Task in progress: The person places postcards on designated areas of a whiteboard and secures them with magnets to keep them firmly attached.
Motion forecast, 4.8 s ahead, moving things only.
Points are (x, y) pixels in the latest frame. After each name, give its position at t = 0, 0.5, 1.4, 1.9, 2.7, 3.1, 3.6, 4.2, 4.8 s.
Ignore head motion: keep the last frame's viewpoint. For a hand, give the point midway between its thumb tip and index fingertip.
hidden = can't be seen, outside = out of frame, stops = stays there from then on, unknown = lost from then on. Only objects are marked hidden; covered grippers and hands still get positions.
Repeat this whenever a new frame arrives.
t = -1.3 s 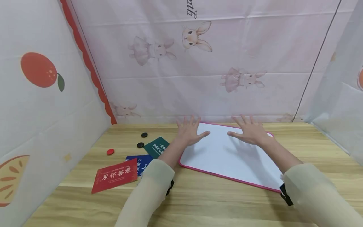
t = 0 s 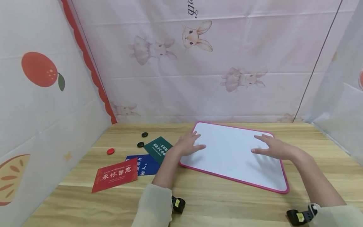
left hand: (201, 140) (199, 154) (200, 158) (199, 161) unknown
right hand: (250, 145) (256, 159) (259, 162) (258, 162) unknown

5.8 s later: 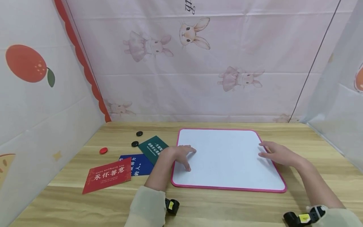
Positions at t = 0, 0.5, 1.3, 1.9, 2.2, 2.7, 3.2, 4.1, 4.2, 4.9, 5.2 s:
green postcard: (153, 148) (153, 148) (153, 148) (153, 148) (153, 148) (167, 151) (166, 150) (166, 146) (165, 146) stops

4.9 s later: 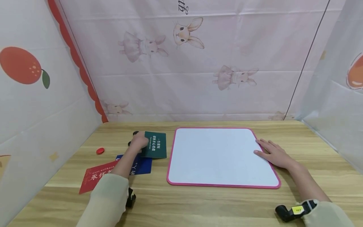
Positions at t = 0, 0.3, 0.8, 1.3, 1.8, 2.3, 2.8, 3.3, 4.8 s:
green postcard: (154, 145) (155, 145) (155, 144) (155, 143) (156, 143) (159, 143) (164, 142) (166, 142) (171, 142)
left hand: (143, 139) (141, 139) (142, 140) (143, 139) (144, 138) (147, 138) (152, 137) (155, 137) (161, 137)

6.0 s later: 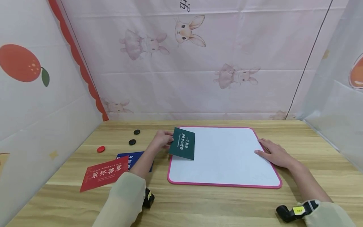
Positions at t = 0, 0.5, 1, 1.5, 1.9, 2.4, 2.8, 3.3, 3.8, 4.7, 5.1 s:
left hand: (171, 136) (174, 137) (176, 140) (175, 142) (175, 141) (176, 142) (175, 141) (164, 130) (146, 129) (132, 140) (130, 140)

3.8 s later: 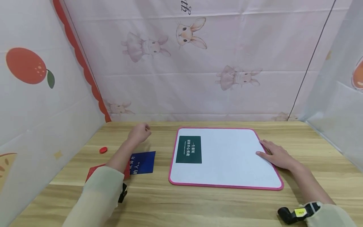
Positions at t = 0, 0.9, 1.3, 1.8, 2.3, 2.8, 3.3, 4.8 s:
round black magnet: (135, 143) (136, 142) (135, 141) (136, 141) (138, 138) (141, 137) (146, 136) (163, 133)
left hand: (147, 131) (134, 141) (132, 141) (133, 142) (137, 139) (140, 138) (144, 137) (162, 135)

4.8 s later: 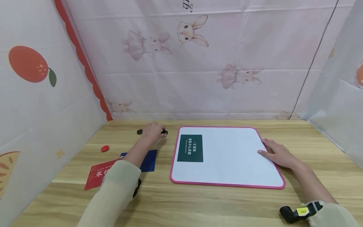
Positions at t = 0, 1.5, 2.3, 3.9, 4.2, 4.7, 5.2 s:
round black magnet: (164, 132) (181, 131) (186, 131) (192, 135) stops
left hand: (163, 134) (178, 132) (184, 131) (189, 136) (189, 136) (183, 133) (166, 132)

